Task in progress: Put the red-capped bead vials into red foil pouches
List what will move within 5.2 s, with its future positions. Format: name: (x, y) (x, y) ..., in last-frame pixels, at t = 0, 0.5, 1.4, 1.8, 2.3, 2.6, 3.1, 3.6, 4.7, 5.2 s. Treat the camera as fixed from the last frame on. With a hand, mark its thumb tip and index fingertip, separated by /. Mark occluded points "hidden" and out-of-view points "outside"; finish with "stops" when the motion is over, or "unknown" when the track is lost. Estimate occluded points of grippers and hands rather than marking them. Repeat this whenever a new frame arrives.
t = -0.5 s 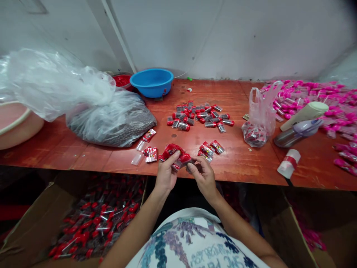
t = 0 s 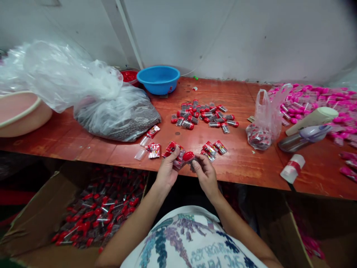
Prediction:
bunch of red foil pouches: (174, 153) (175, 154) (173, 157) (174, 156) (176, 154) (178, 154) (177, 153) (176, 153) (168, 154) (164, 150)
left hand: (180, 148)/(179, 149) (184, 152)/(181, 151) (182, 154)/(180, 152) (185, 157)/(183, 153) (189, 159)/(185, 153) (189, 159)/(187, 155) (189, 157)/(186, 153) (190, 157)/(183, 145) (174, 149)/(176, 149) (168, 144)/(171, 149)
right hand: (195, 163)/(193, 157) (195, 161)/(191, 155) (197, 163)/(193, 157) (197, 163)/(194, 156) (196, 162)/(195, 155) (196, 162)/(198, 154) (195, 163)/(196, 154) (193, 163)/(195, 154) (200, 155)/(196, 158) (193, 155)/(187, 156)

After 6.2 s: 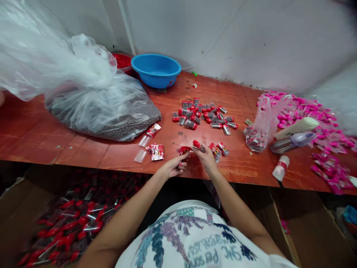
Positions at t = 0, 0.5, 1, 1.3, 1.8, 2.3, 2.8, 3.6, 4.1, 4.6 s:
bunch of red foil pouches: (184, 151) (172, 160) (172, 157) (172, 159) (174, 160) (175, 159) (175, 160) (173, 156) (175, 155) (177, 156)
red-capped bead vial: (199, 147) (186, 132) (190, 156) (192, 158) (197, 156) (194, 155) (194, 157) (195, 162) (196, 162) (198, 164)
left hand: (189, 152)/(187, 161) (175, 157)/(177, 156) (181, 158)/(178, 155) (183, 159)/(179, 158) (177, 153)/(175, 154) (179, 153)/(177, 154) (180, 154)/(178, 154) (186, 157)/(178, 150) (190, 158)/(180, 148) (193, 165)/(186, 150)
right hand: (193, 149)/(194, 148) (182, 134)/(184, 135) (184, 158)/(186, 157) (188, 159)/(188, 156) (192, 160)/(192, 156) (194, 159)/(195, 152) (192, 160)/(194, 153) (189, 165)/(191, 156) (191, 165)/(192, 157) (192, 168)/(192, 161)

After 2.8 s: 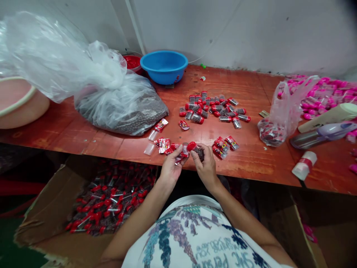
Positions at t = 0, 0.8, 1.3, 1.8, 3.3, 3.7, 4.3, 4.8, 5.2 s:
bunch of red foil pouches: (178, 152) (174, 147) (176, 147) (177, 148) (181, 143) (180, 144) (180, 142) (182, 142) (185, 141)
red-capped bead vial: (196, 150) (196, 154) (198, 154) (199, 156) (201, 154) (201, 154) (202, 154) (202, 153) (206, 153)
left hand: (182, 146)/(181, 146) (187, 148)/(179, 142) (190, 150)/(181, 140) (193, 156)/(186, 142) (195, 148)/(189, 144) (194, 149)/(187, 138) (194, 150)/(187, 135) (198, 150)/(190, 138) (201, 151)/(192, 132)
right hand: (193, 153)/(196, 145) (191, 157)/(192, 148) (192, 157)/(193, 149) (192, 160)/(193, 153) (196, 161)/(200, 151) (199, 160)/(200, 153) (199, 159)/(199, 152) (200, 160)/(200, 152) (202, 157)/(203, 150)

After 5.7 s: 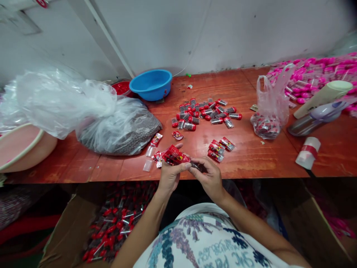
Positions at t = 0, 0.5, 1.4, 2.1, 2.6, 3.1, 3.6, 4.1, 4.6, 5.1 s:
bunch of red foil pouches: (173, 156) (173, 156) (175, 152) (186, 157) (195, 160) (196, 162) (191, 160) (191, 158) (195, 160) (196, 159)
red-capped bead vial: (195, 164) (194, 164) (193, 159) (204, 164) (210, 168) (209, 167) (207, 165) stops
left hand: (190, 164)/(180, 145) (189, 162)/(178, 145) (189, 159)/(184, 155) (203, 164)/(197, 161) (213, 168)/(206, 165) (212, 170)/(207, 164) (209, 166)/(201, 157) (207, 162)/(195, 149) (212, 168)/(200, 149) (211, 167)/(206, 164)
right hand: (191, 168)/(191, 162) (192, 169)/(191, 162) (193, 166)/(191, 154) (204, 172)/(203, 159) (210, 173)/(210, 160) (211, 172)/(213, 159) (210, 173)/(210, 160) (209, 174)/(210, 161) (211, 173)/(212, 158) (210, 171)/(208, 161)

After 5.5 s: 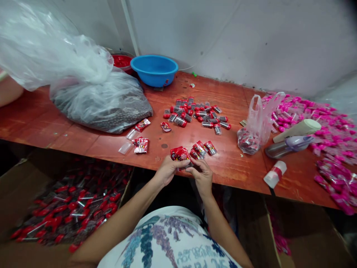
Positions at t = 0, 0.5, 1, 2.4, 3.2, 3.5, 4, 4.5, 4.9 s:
bunch of red foil pouches: (178, 154) (179, 153) (182, 153) (153, 141) (154, 148) (158, 149) stops
red-capped bead vial: (187, 161) (188, 163) (191, 160) (212, 155) stops
red-capped bead vial: (180, 122) (180, 122) (180, 122) hidden (171, 146) (174, 148) (175, 150) (174, 153) (173, 156)
left hand: (190, 162)/(187, 160) (191, 162)/(189, 150) (193, 162)/(190, 156) (155, 138)/(153, 138) (157, 140)/(155, 140) (163, 142)/(161, 142) (163, 143)/(161, 143) (161, 141)/(159, 142) (161, 141)/(158, 142)

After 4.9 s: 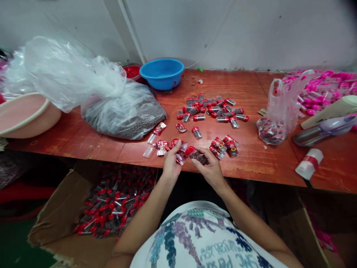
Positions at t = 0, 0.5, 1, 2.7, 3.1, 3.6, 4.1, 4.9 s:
bunch of red foil pouches: (179, 150) (177, 147) (179, 144) (193, 147) (198, 151) (191, 154) (176, 152) (175, 152)
red-capped bead vial: (196, 155) (196, 153) (197, 152) (209, 156) (209, 155) (228, 148) (222, 142) (222, 142)
red-capped bead vial: (197, 132) (197, 132) (197, 132) (197, 132) (197, 132) (197, 132) (197, 132) (189, 147)
left hand: (182, 141)/(179, 142) (186, 145)/(182, 144) (191, 149)/(185, 145) (206, 153)/(198, 143) (211, 160)/(206, 150) (199, 153)/(195, 145) (180, 147)/(177, 145) (175, 143)/(172, 143)
right hand: (195, 160)/(194, 148) (194, 158)/(194, 146) (195, 160)/(195, 147) (207, 163)/(207, 153) (209, 162)/(206, 152) (223, 149)/(224, 142) (190, 143)/(186, 140) (190, 153)/(188, 145)

